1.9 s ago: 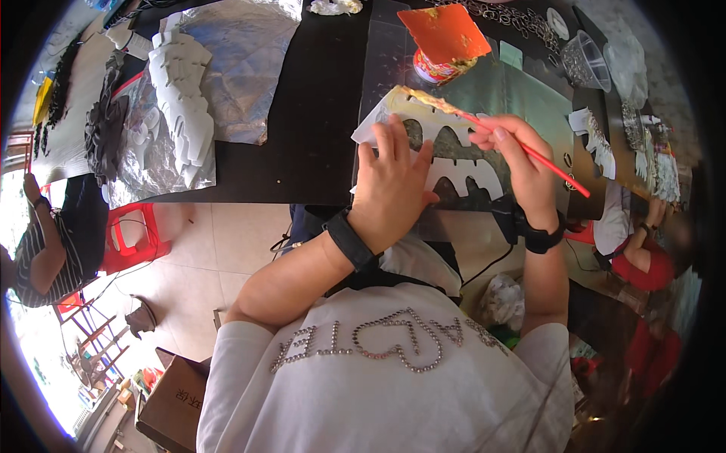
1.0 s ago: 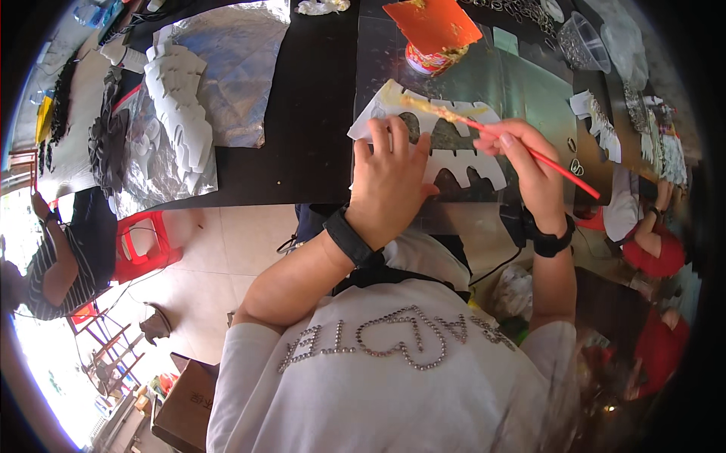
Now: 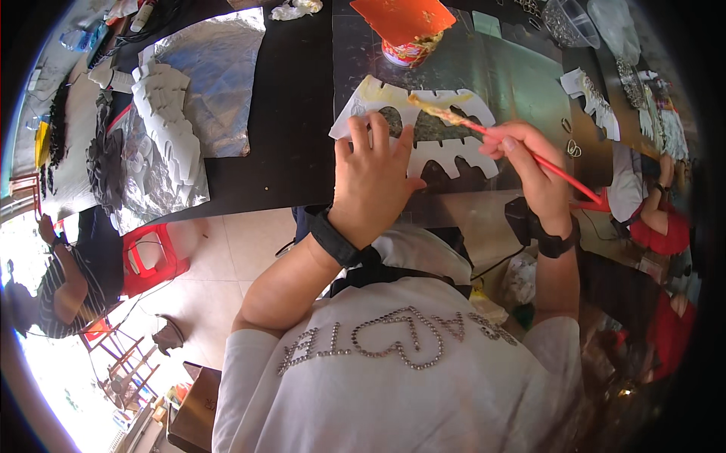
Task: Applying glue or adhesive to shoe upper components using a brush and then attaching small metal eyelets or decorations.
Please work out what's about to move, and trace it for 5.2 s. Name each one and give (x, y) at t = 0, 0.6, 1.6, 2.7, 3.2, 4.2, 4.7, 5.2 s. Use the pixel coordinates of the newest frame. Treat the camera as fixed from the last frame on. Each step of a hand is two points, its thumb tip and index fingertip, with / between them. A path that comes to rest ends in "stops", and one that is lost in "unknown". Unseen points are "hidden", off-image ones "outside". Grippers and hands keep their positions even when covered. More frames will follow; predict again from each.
red glue brush: (508, 142) (516, 142) (547, 147) (586, 133) (527, 100) (583, 103) (570, 102) (512, 62)
orange square plastic lid: (403, 16) (403, 16) (403, 16) (416, 8) (419, 5) stops
left hand: (415, 179)/(410, 128) (417, 185)/(409, 129) (445, 198)/(442, 141) (400, 37)/(403, 22) (408, 12)/(398, 11) stops
right hand: (515, 136)/(497, 131) (518, 137)/(502, 133) (553, 141)/(537, 134) (620, 148)/(601, 135) (508, 80)/(505, 76) (587, 99)/(576, 92) (603, 114)/(583, 106) (483, 43)/(478, 49)

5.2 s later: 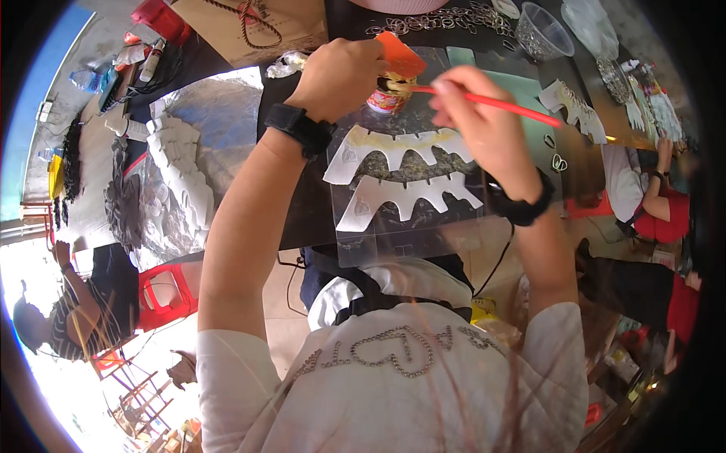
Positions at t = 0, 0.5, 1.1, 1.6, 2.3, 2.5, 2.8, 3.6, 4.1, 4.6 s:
red glue brush: (474, 99) (496, 102) (517, 99) (509, 99) (534, 129) (475, 169) (537, 108) (580, 108) (454, 194) (500, 188)
orange square plastic lid: (392, 54) (392, 55) (392, 55) (389, 58) (380, 65) stops
right hand: (445, 86)/(444, 91) (490, 86)/(476, 92) (540, 84)/(517, 92) (531, 93)/(514, 96) (562, 141)/(554, 143) (515, 163)/(500, 167) (565, 128)/(551, 125) (612, 138)/(600, 133) (484, 181)/(466, 189) (526, 181)/(515, 184)

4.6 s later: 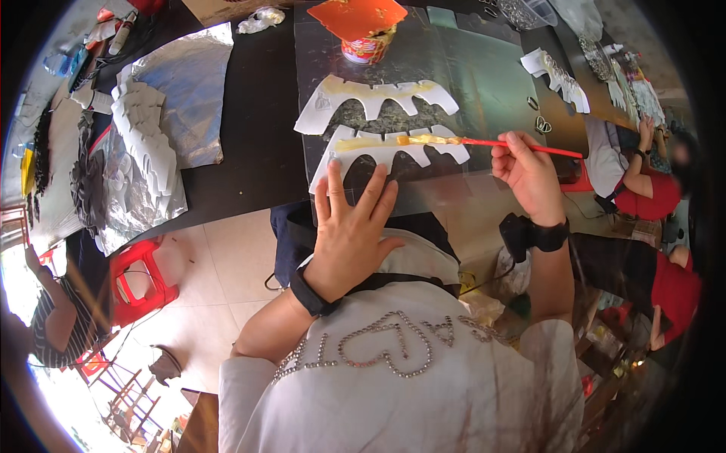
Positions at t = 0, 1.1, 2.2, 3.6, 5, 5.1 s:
red glue brush: (485, 143) (544, 138) (433, 90) (445, 106) (478, 129) (510, 112)
left hand: (395, 242)/(393, 186) (392, 238)/(394, 186) (357, 178)/(346, 124) (359, 183)/(348, 125) (379, 182)/(374, 122) (378, 183)/(372, 124)
right hand: (513, 135)/(501, 139) (571, 161)/(563, 147) (458, 86)/(437, 86) (463, 107)/(444, 103) (493, 132)/(475, 125) (525, 123)/(509, 112)

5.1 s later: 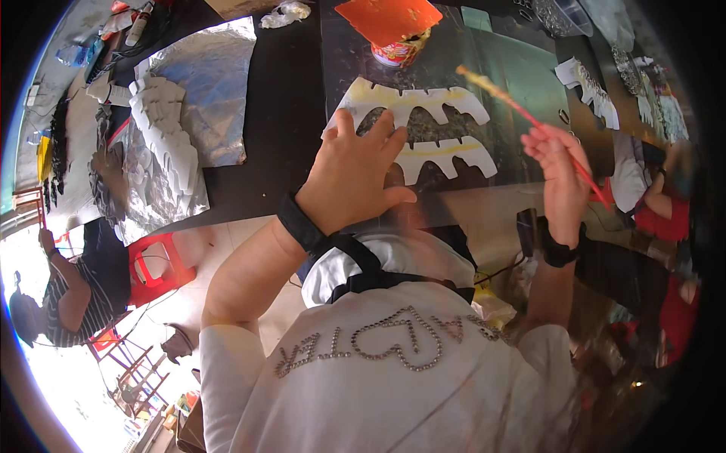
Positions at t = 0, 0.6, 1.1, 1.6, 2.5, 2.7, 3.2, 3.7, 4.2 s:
red glue brush: (542, 130) (488, 174) (468, 166) (486, 171) (479, 167) (482, 177) (475, 178) (494, 172) (505, 183)
left hand: (404, 192)/(401, 131) (383, 248)/(379, 197) unknown
right hand: (557, 144)/(541, 130) (524, 185)/(507, 171) (492, 173)/(476, 166) (516, 174)/(498, 164) (498, 170)/(481, 162) (501, 174)/(481, 170) (495, 175)/(478, 168) (517, 179)/(501, 172) (519, 181)/(503, 175)

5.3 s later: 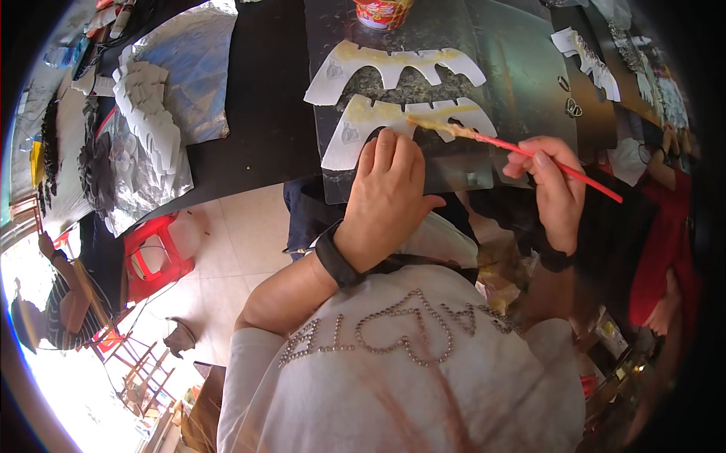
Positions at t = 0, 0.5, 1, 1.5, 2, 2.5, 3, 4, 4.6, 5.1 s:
red glue brush: (520, 149) (537, 146) (540, 153) (557, 145) (553, 150) (564, 152) (557, 150) (547, 145) (540, 155) (539, 150)
left hand: (433, 202)/(419, 147) (445, 209)/(442, 150) (457, 214)/(457, 154) (463, 209)/(466, 151) (472, 205)/(478, 150) (472, 203)/(475, 148) (474, 207)/(476, 151) (463, 211)/(463, 155) (460, 214)/(461, 160) (457, 217)/(458, 163)
right hand: (544, 152)/(528, 144) (556, 150)/(540, 140) (563, 156)/(548, 148) (578, 155)/(564, 143) (576, 158)/(562, 148) (580, 152)/(566, 143) (579, 156)/(564, 147) (567, 151)/(552, 144) (562, 156)/(546, 148) (552, 153)/(537, 145)

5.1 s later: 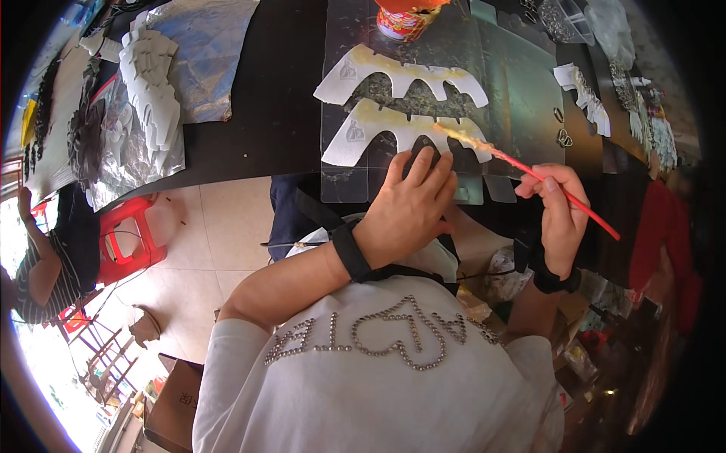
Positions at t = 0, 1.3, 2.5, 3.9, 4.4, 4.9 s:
red glue brush: (532, 172) (527, 174) (569, 115) (557, 48) (548, 50) (529, 57)
orange square plastic lid: (411, 3) (411, 3) (411, 3) outside outside outside
left hand: (445, 229)/(453, 177) (442, 229)/(452, 180) (372, 76)/(394, 25) (397, 0)/outside (394, 13)/outside (361, 225)/(367, 184)
right hand: (544, 177)/(530, 168) (540, 180)/(527, 170) (598, 139)/(585, 121) (580, 49)/(564, 45) (577, 58)/(560, 52) (565, 76)/(546, 66)

